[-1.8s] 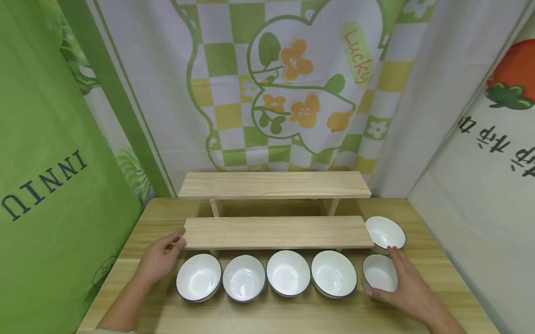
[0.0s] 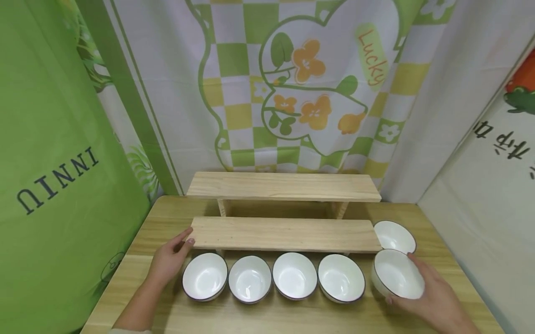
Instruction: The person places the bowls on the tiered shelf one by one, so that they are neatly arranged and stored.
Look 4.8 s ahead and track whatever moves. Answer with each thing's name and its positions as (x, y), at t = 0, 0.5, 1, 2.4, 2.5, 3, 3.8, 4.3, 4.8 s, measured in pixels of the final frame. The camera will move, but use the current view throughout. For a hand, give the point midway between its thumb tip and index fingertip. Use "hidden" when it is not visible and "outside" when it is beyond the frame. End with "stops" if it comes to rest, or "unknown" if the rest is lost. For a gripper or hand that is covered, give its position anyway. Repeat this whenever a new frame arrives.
white bowl with dark rim: (397, 276) (391, 260) (376, 246) (332, 216) (328, 214) (310, 209) (282, 196) (267, 185) (255, 179)
right hand: (399, 275) (393, 257) (377, 241) (334, 213) (330, 211) (312, 206) (286, 195) (272, 184) (261, 178)

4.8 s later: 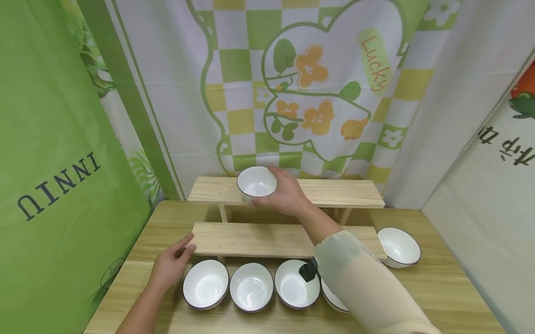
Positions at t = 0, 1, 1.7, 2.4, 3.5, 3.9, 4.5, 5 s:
white bowl with dark rim: (257, 185) (241, 180) stops
right hand: (263, 183) (249, 178) (258, 176) (280, 184) (318, 202) (329, 209) (346, 214) (359, 223)

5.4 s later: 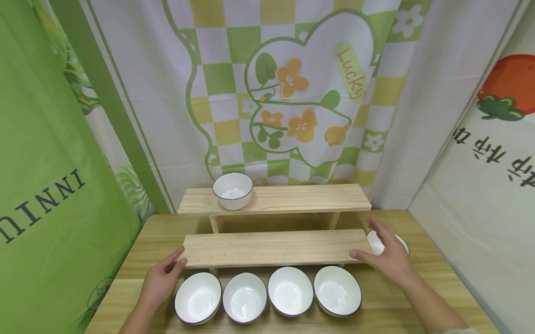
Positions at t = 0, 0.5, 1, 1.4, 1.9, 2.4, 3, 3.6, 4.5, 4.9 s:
white bowl with dark rim: (386, 244) (386, 244) (386, 244) (388, 248) (389, 247) (389, 248) (388, 248) (395, 247) (399, 237) (399, 235)
right hand: (363, 232) (377, 239) (386, 247) (393, 247) (395, 246) (394, 246) (393, 246) (400, 244) (406, 235) (408, 232)

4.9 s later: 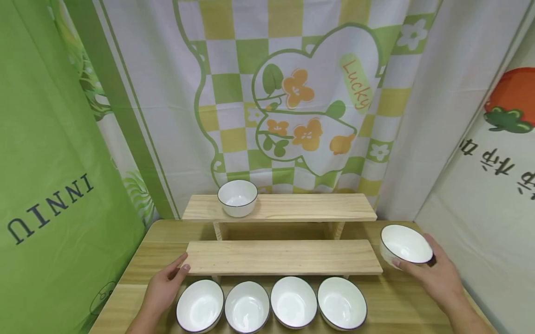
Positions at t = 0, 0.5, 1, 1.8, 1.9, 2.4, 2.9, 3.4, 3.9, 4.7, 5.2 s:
white bowl with dark rim: (405, 247) (400, 243) (389, 238) (366, 230) (362, 229) (349, 223) (337, 217) (326, 213) (313, 207) (294, 200) (289, 197)
right hand: (414, 244) (408, 241) (392, 234) (375, 226) (372, 225) (358, 219) (346, 214) (335, 212) (320, 206) (303, 199) (299, 195)

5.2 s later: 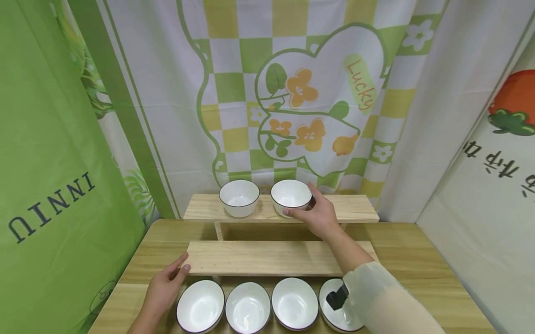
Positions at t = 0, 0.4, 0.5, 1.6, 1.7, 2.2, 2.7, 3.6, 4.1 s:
right hand: (301, 196) (300, 194) (300, 194) (313, 198) (314, 199) (321, 204) (326, 210) (335, 227) (338, 243)

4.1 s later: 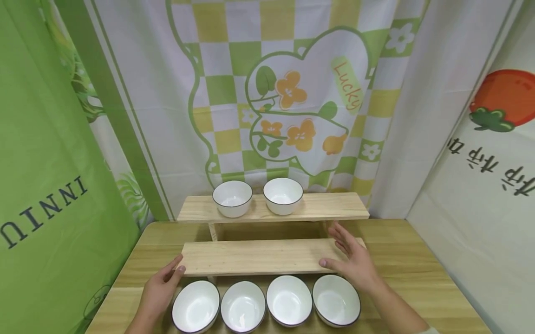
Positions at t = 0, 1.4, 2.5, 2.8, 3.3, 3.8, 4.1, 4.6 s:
white bowl with dark rim: (336, 301) (336, 301) (336, 301) (336, 301) (337, 301) (339, 300) (340, 298) (342, 288)
right hand: (330, 240) (340, 276) (342, 294) (343, 297) (343, 298) (345, 295) (346, 293) (347, 284)

